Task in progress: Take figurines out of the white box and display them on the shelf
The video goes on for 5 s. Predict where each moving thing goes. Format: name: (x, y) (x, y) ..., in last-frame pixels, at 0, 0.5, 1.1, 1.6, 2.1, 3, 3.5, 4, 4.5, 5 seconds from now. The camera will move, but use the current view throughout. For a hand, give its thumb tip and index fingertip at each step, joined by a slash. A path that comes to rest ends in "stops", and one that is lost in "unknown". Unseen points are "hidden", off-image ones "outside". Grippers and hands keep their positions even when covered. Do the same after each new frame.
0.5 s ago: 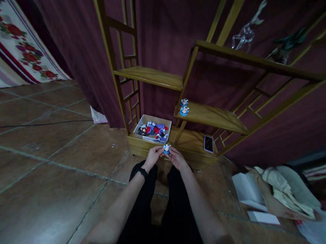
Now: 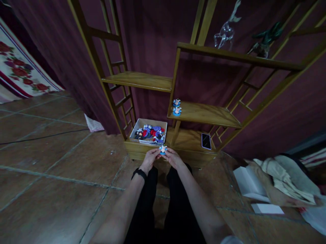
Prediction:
left hand: (162, 151)/(162, 151) (162, 150)/(162, 152) (162, 151)/(161, 150) (162, 151)/(161, 150) (162, 152)/(162, 151) (162, 152)/(161, 152) (161, 152)/(161, 151) (162, 152)/(161, 152) (162, 157)/(163, 151) (160, 159)/(164, 150)
right hand: (165, 151)/(165, 149) (165, 151)/(164, 149) (164, 153)/(164, 148) (164, 152)/(165, 148) (164, 152)/(165, 149) (164, 152)/(164, 150) (164, 152)/(165, 150) (164, 152)/(164, 150) (164, 154)/(164, 151) (167, 158)/(165, 151)

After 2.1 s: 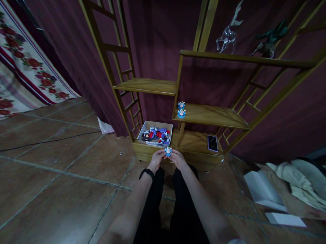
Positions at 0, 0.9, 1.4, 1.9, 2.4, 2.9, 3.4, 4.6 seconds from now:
left hand: (168, 153)/(168, 152) (167, 153)/(167, 152) (167, 152)/(166, 152) (167, 153)/(167, 153) (168, 158)/(168, 152) (166, 159)/(169, 151) (166, 160)/(170, 151) (168, 153)/(168, 153)
right hand: (170, 153)/(170, 150) (170, 153)/(170, 151) (170, 152)/(170, 151) (169, 153)/(170, 151) (170, 154)/(170, 152) (172, 158)/(171, 152) (173, 159)/(171, 152) (170, 152)/(169, 152)

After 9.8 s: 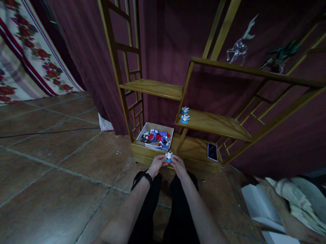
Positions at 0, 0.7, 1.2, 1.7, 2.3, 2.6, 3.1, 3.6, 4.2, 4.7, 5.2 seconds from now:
left hand: (169, 157)/(169, 157) (169, 157)/(168, 154) (168, 156)/(168, 155) (168, 156)/(168, 157) (168, 157)/(168, 157) (168, 158)/(168, 158) (170, 161)/(169, 158) (168, 164)/(170, 154) (166, 166)/(172, 158) (168, 166)/(173, 158) (168, 169)/(174, 161)
right hand: (171, 157)/(171, 155) (171, 158)/(171, 154) (172, 157)/(171, 155) (171, 157)/(170, 155) (172, 158)/(171, 155) (171, 158)/(170, 157) (170, 159)/(170, 158) (172, 160)/(171, 157) (171, 166)/(171, 158) (172, 167)/(172, 158) (174, 168)/(173, 160)

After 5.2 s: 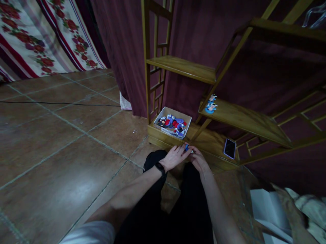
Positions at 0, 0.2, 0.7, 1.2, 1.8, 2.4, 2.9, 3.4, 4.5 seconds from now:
left hand: (183, 155)/(191, 149) (183, 156)/(192, 151) (184, 156)/(194, 152) (184, 156)/(194, 152) (185, 156)/(195, 152) (185, 156)/(194, 151) (189, 153)/(190, 148) (189, 149)/(188, 146) (190, 147)/(187, 147)
right hand: (189, 156)/(190, 149) (190, 156)/(191, 150) (190, 156)/(192, 151) (191, 155)/(193, 151) (192, 156)/(193, 152) (193, 156)/(193, 149) (191, 149)/(190, 145) (191, 148)/(190, 145) (188, 148)/(187, 146)

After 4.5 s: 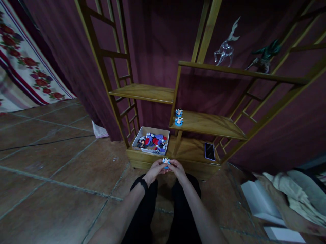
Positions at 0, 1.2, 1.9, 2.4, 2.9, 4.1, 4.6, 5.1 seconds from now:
small blue and white figurine: (166, 163) (167, 166) (168, 165) (168, 163) (166, 163) (169, 164) (169, 164) (172, 165)
left hand: (169, 163)/(168, 163) (168, 174)/(168, 163) (168, 170)/(168, 164) (168, 169)/(168, 162) (167, 168)/(166, 164) (167, 171)/(167, 161) stops

